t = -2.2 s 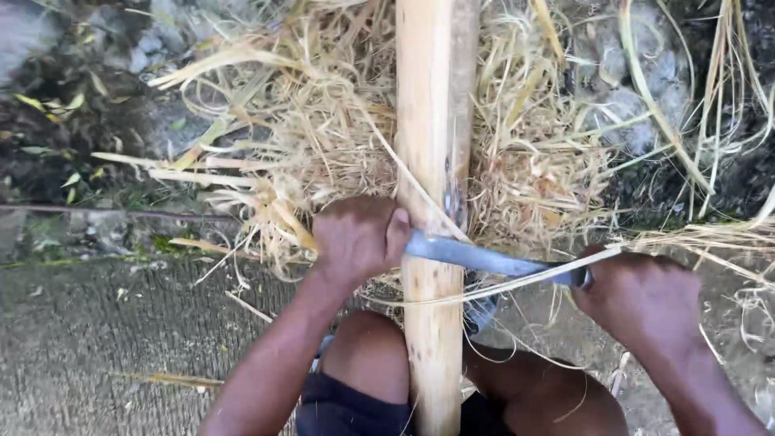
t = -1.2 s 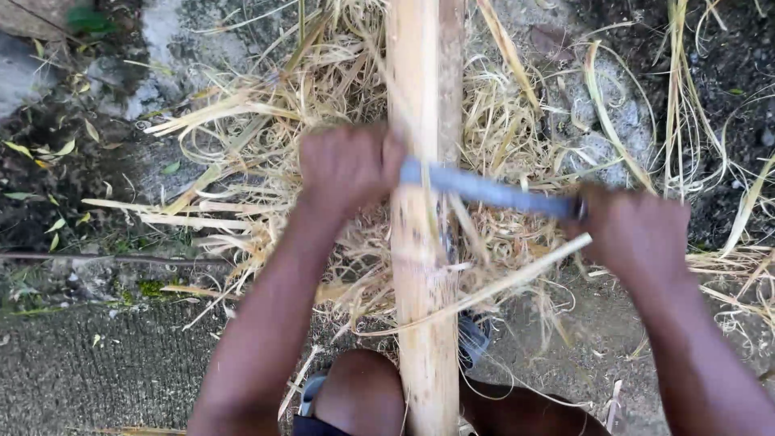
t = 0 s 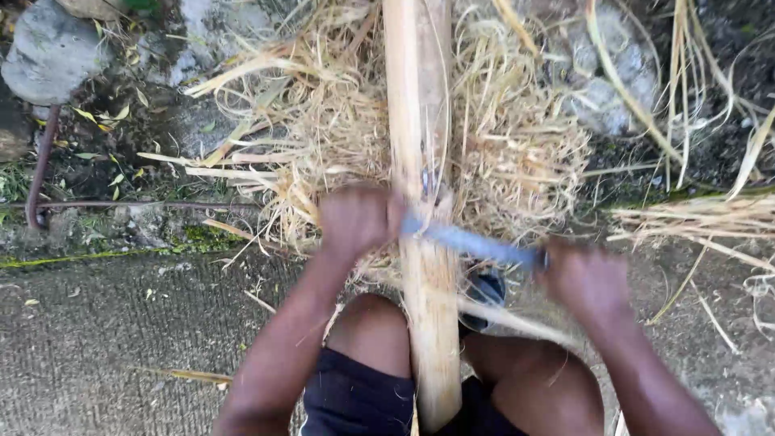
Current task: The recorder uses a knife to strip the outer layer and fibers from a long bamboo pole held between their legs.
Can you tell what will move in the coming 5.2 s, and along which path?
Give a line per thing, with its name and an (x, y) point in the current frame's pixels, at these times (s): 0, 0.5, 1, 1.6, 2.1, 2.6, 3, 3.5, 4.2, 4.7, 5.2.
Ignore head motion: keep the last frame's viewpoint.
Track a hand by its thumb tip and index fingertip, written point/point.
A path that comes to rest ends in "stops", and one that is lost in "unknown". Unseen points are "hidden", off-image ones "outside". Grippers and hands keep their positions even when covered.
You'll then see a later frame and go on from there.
long steel knife: (475, 245) (472, 254) (466, 277) (483, 132) outside (473, 225) (468, 159) (469, 203) (465, 63) outside outside
left hand: (395, 198)/(381, 211) (401, 209)/(385, 216) (389, 211)/(377, 224) (385, 78)/(368, 102) outside (402, 185)/(384, 195) (400, 113)/(387, 122) (388, 149)/(377, 163) (370, 14)/(361, 30) unknown
right hand: (535, 254)/(547, 260) (537, 275)/(550, 274) (532, 272)/(549, 276) (552, 148)/(578, 154) outside (523, 234)/(552, 234) (545, 196)/(554, 198) (552, 221)/(562, 234) (534, 90)/(554, 89) outside outside

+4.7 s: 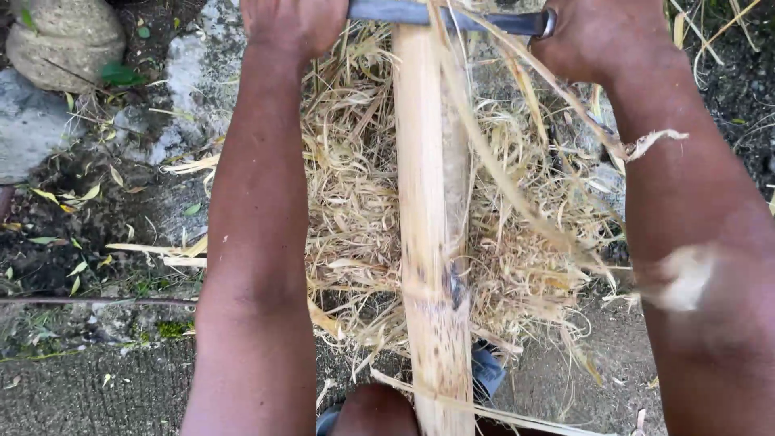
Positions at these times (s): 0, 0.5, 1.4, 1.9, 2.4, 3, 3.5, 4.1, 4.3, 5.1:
long steel knife: (448, 17) (460, 38) (465, 310) (462, 325) (468, 274) (464, 337) (472, 377) (454, 305) (464, 312) (463, 53)
right hand: (542, 50)/(557, 33) (557, 65)/(574, 56) (530, 324)/(544, 328) (534, 329)/(547, 335) (540, 294)/(555, 293) (538, 337)/(550, 340) (537, 367)/(540, 370) (528, 312)/(540, 312) (533, 327)/(560, 335) (547, 79)/(556, 80)

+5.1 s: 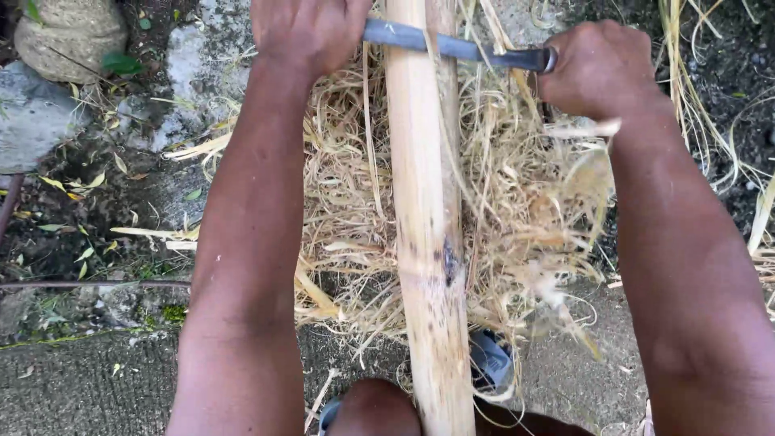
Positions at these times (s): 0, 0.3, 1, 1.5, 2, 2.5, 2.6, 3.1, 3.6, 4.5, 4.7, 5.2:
long steel knife: (458, 47) outside (469, 118) (465, 262) (473, 55) (465, 39) (459, 79) (442, 290) (459, 283) (430, 270) (437, 352) (432, 276)
right hand: (543, 71)/(552, 72) (552, 20)/(563, 3) (551, 142)/(571, 138) (551, 262)/(562, 271) (582, 69)/(590, 67) (560, 52)/(570, 34) (558, 93)/(571, 87) (523, 300)/(533, 304) (514, 308)/(531, 311) (487, 312)/(495, 315) (484, 357)/(498, 353) (488, 331)/(494, 329)

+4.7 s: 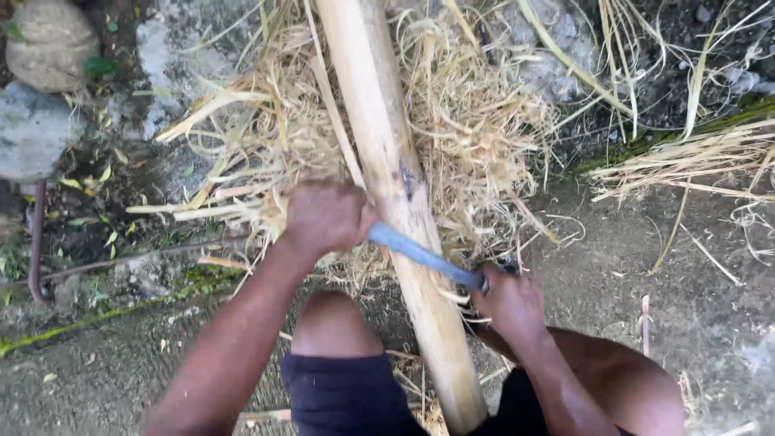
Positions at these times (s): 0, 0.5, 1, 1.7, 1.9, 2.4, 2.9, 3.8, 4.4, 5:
long steel knife: (426, 258) (414, 194) (420, 191) (420, 154) (435, 246) (422, 193) (416, 152) (402, 77) (449, 259) (429, 251)
left hand: (371, 196)/(346, 199) (366, 151)/(337, 159) (358, 147)/(333, 167) (369, 154)/(337, 163) (376, 178)/(343, 190) (372, 161)/(342, 178) (329, 118)/(316, 135) (312, 55)/(300, 79) (381, 243)/(366, 259) (367, 228)/(346, 251)
right hand: (472, 260)/(486, 258) (477, 242)/(484, 240) (482, 235)/(483, 229) (476, 229)/(485, 223) (477, 250)/(483, 248) (475, 235)/(483, 236) (487, 166)/(503, 170) (483, 76)/(488, 76) (501, 258)/(508, 260) (485, 252)/(481, 236)

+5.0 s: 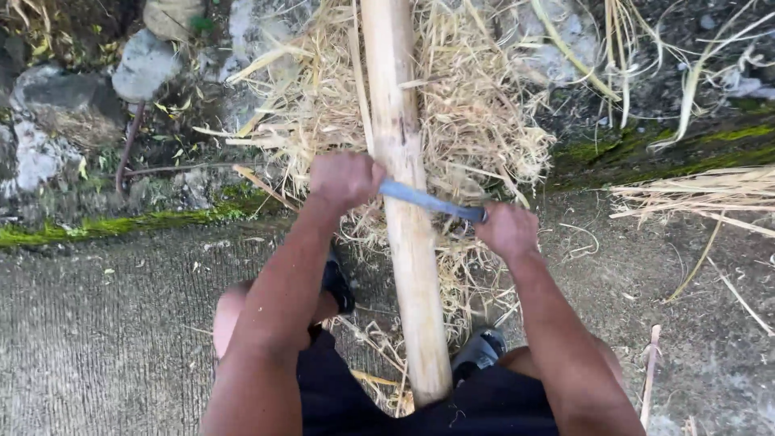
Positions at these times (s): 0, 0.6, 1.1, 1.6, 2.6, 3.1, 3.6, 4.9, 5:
long steel knife: (432, 202) (431, 143) (411, 280) (412, 247) (430, 182) (433, 184) (413, 183) (423, 165) (426, 179)
left hand: (378, 162)/(358, 184) (378, 92)/(361, 108) (367, 230)/(347, 239) (359, 196)/(343, 208) (395, 122)/(368, 134) (404, 124)/(376, 132) (359, 131)/(345, 136) (379, 102)/(371, 100) (384, 110)/(375, 106)
right hand: (486, 219)/(486, 205) (467, 177)/(478, 174) (453, 305)/(457, 304) (453, 265)/(464, 266) (465, 223)/(472, 218) (465, 216)/(474, 220) (459, 218)/(463, 217) (465, 210)/(467, 207) (469, 212)/(471, 210)

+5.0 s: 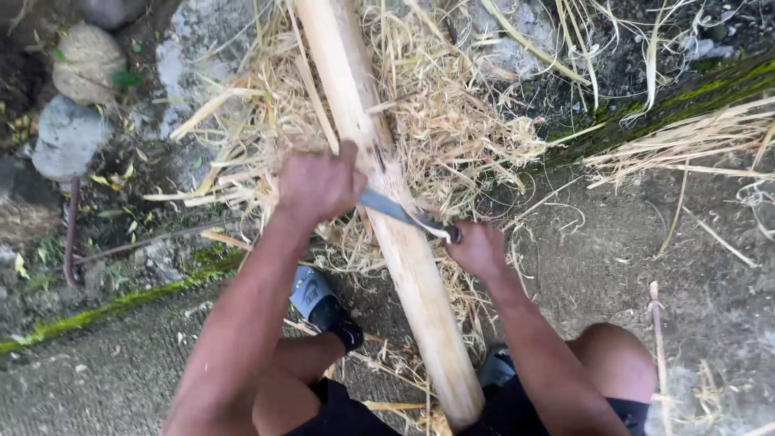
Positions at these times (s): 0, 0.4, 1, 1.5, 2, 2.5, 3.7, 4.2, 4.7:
long steel knife: (406, 214) (412, 228) (414, 196) (414, 232) (388, 186) (412, 275) (415, 255) (425, 303) (426, 292)
left hand: (348, 159)/(337, 155) (363, 163)/(347, 158) (361, 143)/(344, 133) (339, 191)/(323, 195) (305, 167)/(301, 189) (340, 243)/(327, 260) (360, 210)/(335, 222) (366, 255)/(351, 263) (375, 246)/(355, 258)
right hand: (454, 234)/(455, 231) (452, 244)/(461, 236) (458, 225)/(462, 219) (473, 228)/(480, 240) (456, 171)/(470, 176) (472, 266)/(481, 275) (461, 256)/(472, 267) (462, 298)/(472, 302) (458, 298)/(465, 300)

